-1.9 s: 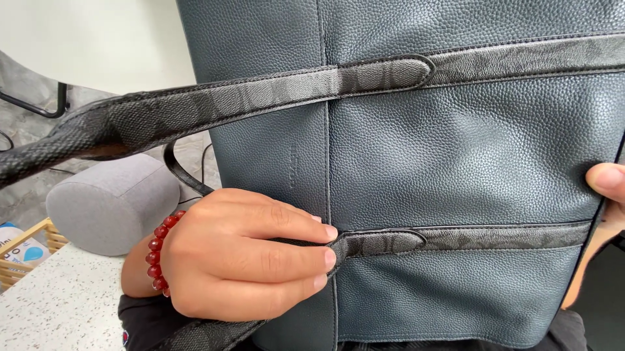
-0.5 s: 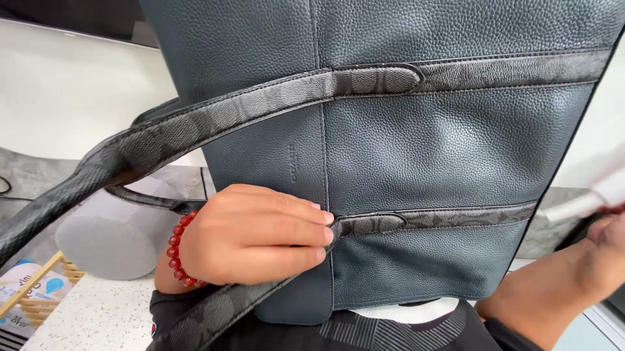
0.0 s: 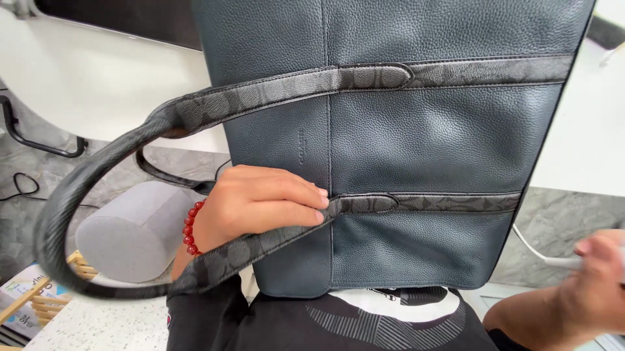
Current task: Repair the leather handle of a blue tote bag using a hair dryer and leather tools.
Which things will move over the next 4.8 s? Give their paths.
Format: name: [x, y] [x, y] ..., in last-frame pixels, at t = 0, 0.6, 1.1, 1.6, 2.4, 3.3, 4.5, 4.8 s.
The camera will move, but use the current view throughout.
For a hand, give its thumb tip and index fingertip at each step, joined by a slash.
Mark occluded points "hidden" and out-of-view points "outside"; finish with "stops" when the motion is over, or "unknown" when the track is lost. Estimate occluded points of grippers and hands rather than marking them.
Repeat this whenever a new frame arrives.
blue leather tote bag: [391, 107] [384, 113] [389, 143] [378, 147] [386, 100] stops
pink and white hair dryer: [615, 258] [475, 199] [499, 265] [514, 292] [464, 302] [437, 299] [424, 294] [419, 298]
left hand: [306, 228]/[315, 213] [314, 252]/[291, 235] [325, 268]/[301, 251] [312, 259]/[287, 245] [306, 246]/[282, 230] [304, 233]/[291, 198] [295, 223]/[279, 171] [297, 223]/[280, 174]
right hand: [623, 258]/[609, 250] [528, 201]/[573, 214] [538, 249]/[581, 244] [526, 259]/[566, 263] [479, 232]/[514, 240] [468, 233]/[498, 239] [459, 227]/[482, 233] [454, 232]/[478, 238]

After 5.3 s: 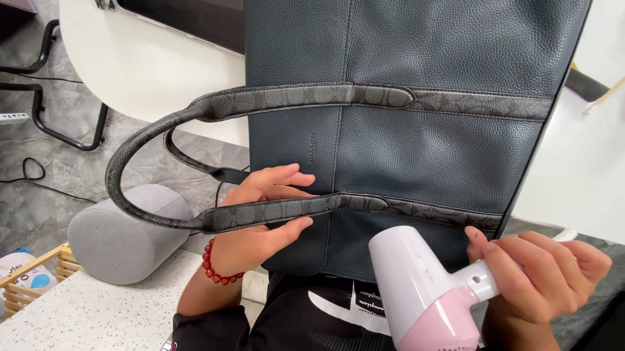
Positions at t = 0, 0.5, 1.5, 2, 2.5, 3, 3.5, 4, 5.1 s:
blue leather tote bag: [400, 115] [401, 114] [403, 115] [403, 115] [403, 117] [398, 115] [402, 120] [402, 114] [394, 129]
pink and white hair dryer: [432, 292] [428, 291] [426, 298] [422, 299] [428, 299] [440, 297] [451, 296] [480, 293] [457, 309]
left hand: [308, 223]/[296, 166] [289, 203]/[276, 153] [289, 209]/[278, 169] [288, 211]/[278, 173] [289, 209]/[278, 163] [251, 204]/[227, 161] [282, 224]/[250, 186] [277, 236]/[247, 186] [211, 205]/[205, 213]
right hand: [466, 234]/[486, 243] [462, 230]/[482, 238] [458, 234]/[480, 240] [456, 239]/[476, 243] [458, 244]/[479, 247] [471, 233]/[489, 238] [472, 234]/[497, 244] [486, 236]/[510, 248] [481, 247]/[501, 256]

